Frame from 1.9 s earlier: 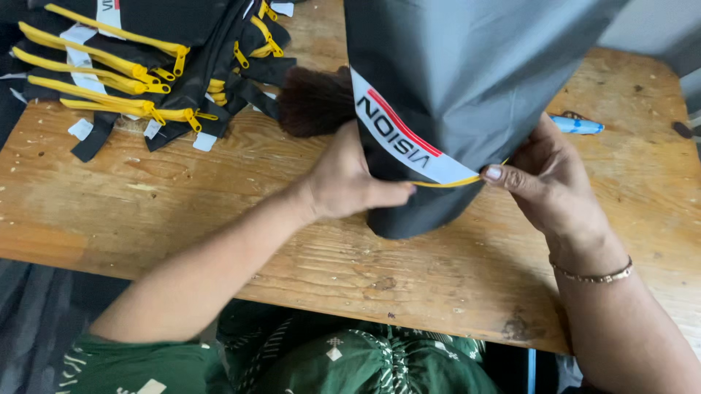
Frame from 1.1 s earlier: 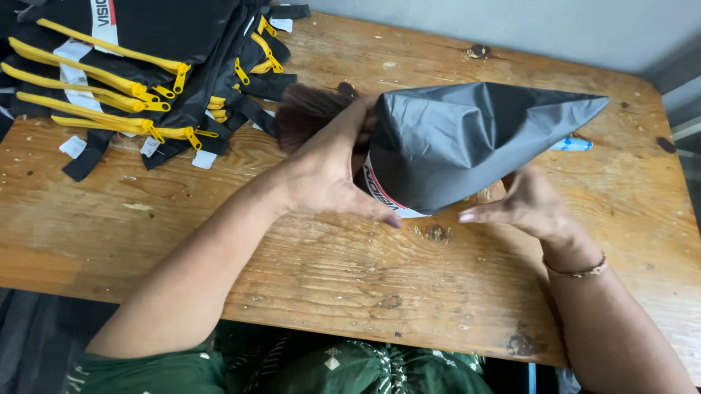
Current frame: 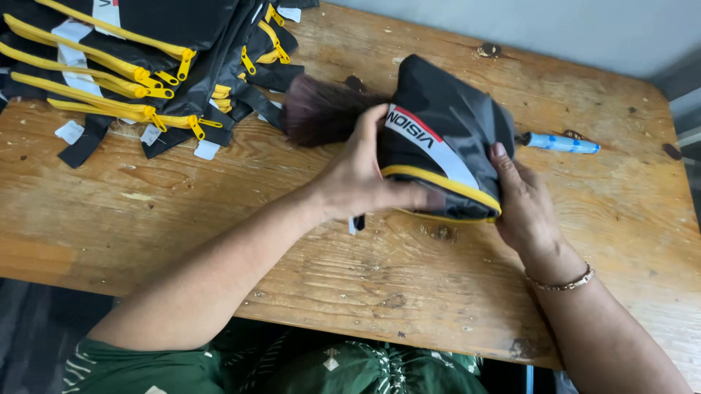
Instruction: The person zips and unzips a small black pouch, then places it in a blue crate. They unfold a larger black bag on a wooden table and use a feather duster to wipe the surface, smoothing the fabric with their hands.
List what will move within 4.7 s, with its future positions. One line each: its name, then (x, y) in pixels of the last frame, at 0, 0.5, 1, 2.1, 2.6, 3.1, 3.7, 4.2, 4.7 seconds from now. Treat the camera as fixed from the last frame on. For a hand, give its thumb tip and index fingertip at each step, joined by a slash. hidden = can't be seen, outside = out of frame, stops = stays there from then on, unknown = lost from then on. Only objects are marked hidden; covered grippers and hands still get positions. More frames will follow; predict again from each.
black VISION pouch with yellow zipper: (446, 142) (441, 135) (436, 138) (418, 150) (409, 153) (417, 146) (466, 236) (448, 182) (442, 187)
left hand: (443, 202)/(395, 109) (397, 208)/(386, 175) (401, 204)/(394, 209) (404, 234)/(416, 240) (427, 238)/(425, 251) (447, 248)/(428, 256) (449, 295)/(476, 124) (410, 244)/(417, 134) (423, 265)/(422, 128)
right hand: (501, 148)/(487, 169) (436, 211)/(473, 136) (436, 202)/(438, 176) (423, 210)/(420, 191) (449, 239)/(477, 126) (483, 173)/(497, 152) (487, 218)/(440, 229) (474, 304)/(487, 173) (458, 248)/(442, 176)

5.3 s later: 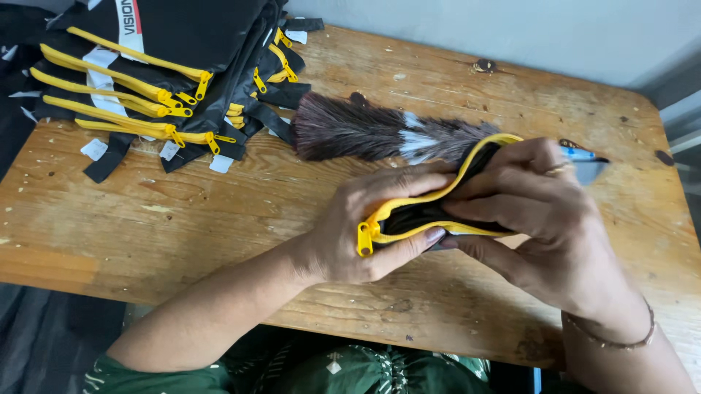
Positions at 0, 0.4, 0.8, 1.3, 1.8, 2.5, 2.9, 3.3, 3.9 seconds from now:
black VISION pouch with yellow zipper: (449, 202) (453, 206) (451, 209) (473, 210) (439, 199) (438, 221) (413, 202) (413, 200) (428, 199)
left hand: (437, 235)/(446, 177) (437, 248)/(447, 172) (438, 226)/(449, 193) (441, 224)/(460, 207) (441, 241)/(438, 179) (430, 216)/(428, 194) (394, 188)/(386, 155) (397, 187)/(389, 157) (404, 185)/(410, 170)
right hand: (448, 242)/(449, 206) (449, 248)/(468, 177) (458, 231)/(456, 209) (458, 258)/(490, 120) (460, 203)/(468, 168) (496, 211)/(474, 179) (487, 214)/(471, 164) (458, 201)/(452, 158) (474, 169)/(469, 158)

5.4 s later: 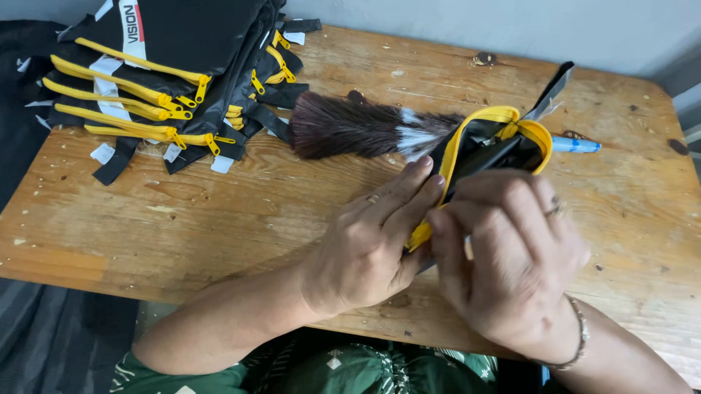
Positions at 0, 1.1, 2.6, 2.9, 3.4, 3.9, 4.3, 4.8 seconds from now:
black VISION pouch with yellow zipper: (476, 164) (417, 210) (415, 236) (415, 237) (409, 227) (422, 167) (423, 169) (424, 188)
left hand: (440, 236)/(439, 182) (374, 136)/(361, 107) (421, 239)/(412, 190) (418, 236)/(399, 181) (406, 205)/(415, 181) (405, 145)/(402, 125) (402, 175)/(390, 126) (419, 165)/(420, 163)
right hand: (443, 210)/(449, 214) (458, 149)/(459, 147) (421, 236)/(428, 180) (453, 224)/(494, 180) (434, 240)/(442, 140) (509, 132)/(512, 87) (466, 156)/(478, 123) (475, 139)/(476, 150)

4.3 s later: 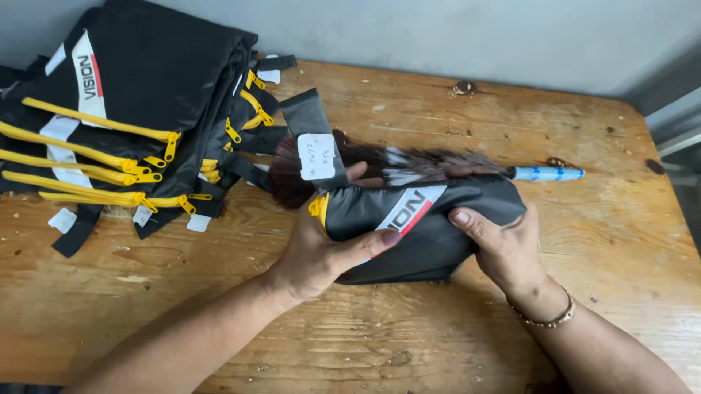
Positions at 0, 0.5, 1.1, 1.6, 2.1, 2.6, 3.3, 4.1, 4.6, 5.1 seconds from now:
black VISION pouch with yellow zipper: (416, 230) (419, 250) (380, 202) (401, 243) (423, 240) (435, 281) (432, 289) (432, 293) (429, 277) (425, 215)
left hand: (396, 246)/(378, 187) (414, 242)/(414, 236) (322, 164)/(319, 143) (386, 221)/(384, 198) (383, 239)/(386, 224) (370, 312)/(409, 313) (422, 347)/(423, 253) (408, 279)/(352, 260) (392, 271)/(390, 220) (318, 250)/(371, 175)
right hand: (459, 213)/(467, 173) (465, 189)/(467, 198) (410, 228)/(419, 214) (439, 215)/(447, 190) (467, 231)/(467, 209) (484, 330)/(479, 304) (397, 279)/(403, 212) (443, 282)/(424, 232) (470, 289)/(432, 228) (453, 252)/(451, 192)

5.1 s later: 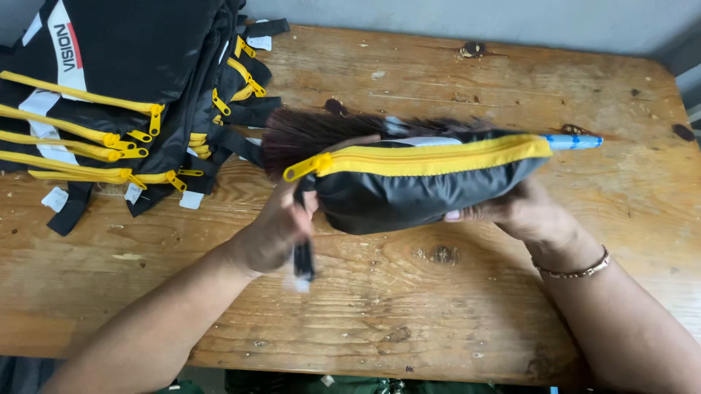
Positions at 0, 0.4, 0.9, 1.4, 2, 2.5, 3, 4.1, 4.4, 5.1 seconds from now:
black VISION pouch with yellow zipper: (427, 184) (427, 208) (420, 222) (417, 223) (425, 244) (405, 247) (413, 236) (401, 249) (401, 251) (403, 259)
left hand: (303, 220)/(367, 140) (402, 266)/(384, 163) (389, 241)/(380, 209) (396, 249)/(393, 214) (402, 264)/(403, 241) (404, 289)/(408, 264) (368, 354)/(376, 345) (410, 292)/(384, 212) (412, 291)/(384, 214) (394, 259)/(396, 189)
right hand: (458, 224)/(457, 160) (482, 254)/(466, 148) (459, 227)/(446, 195) (466, 241)/(467, 206) (424, 309)/(451, 193) (432, 273)/(432, 247) (415, 321)/(438, 301) (392, 276)/(421, 181) (397, 249)/(420, 170) (408, 227)/(427, 160)

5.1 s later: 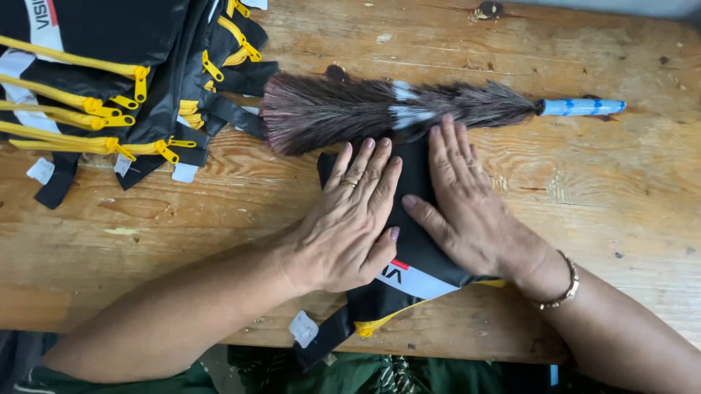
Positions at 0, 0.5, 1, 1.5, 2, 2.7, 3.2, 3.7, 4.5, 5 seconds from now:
black VISION pouch with yellow zipper: (405, 235) (416, 241) (405, 234) (422, 238) (434, 249) (428, 243) (431, 237) (454, 225) outside (685, 338)
left hand: (396, 235)/(400, 162) (400, 215)/(385, 187) (430, 271)/(385, 176) (420, 285)/(406, 191) (434, 279)/(423, 179) (433, 281)/(421, 184) (408, 209)/(339, 207) (410, 228)/(369, 222) outside (686, 315)/(670, 292)
right hand: (411, 202)/(433, 131) (430, 215)/(445, 160) (399, 235)/(408, 156) (377, 283)/(399, 185) (419, 223)/(444, 138) (399, 281)/(406, 202) (498, 211)/(522, 176) (498, 230)/(569, 179) outside (700, 363)/outside

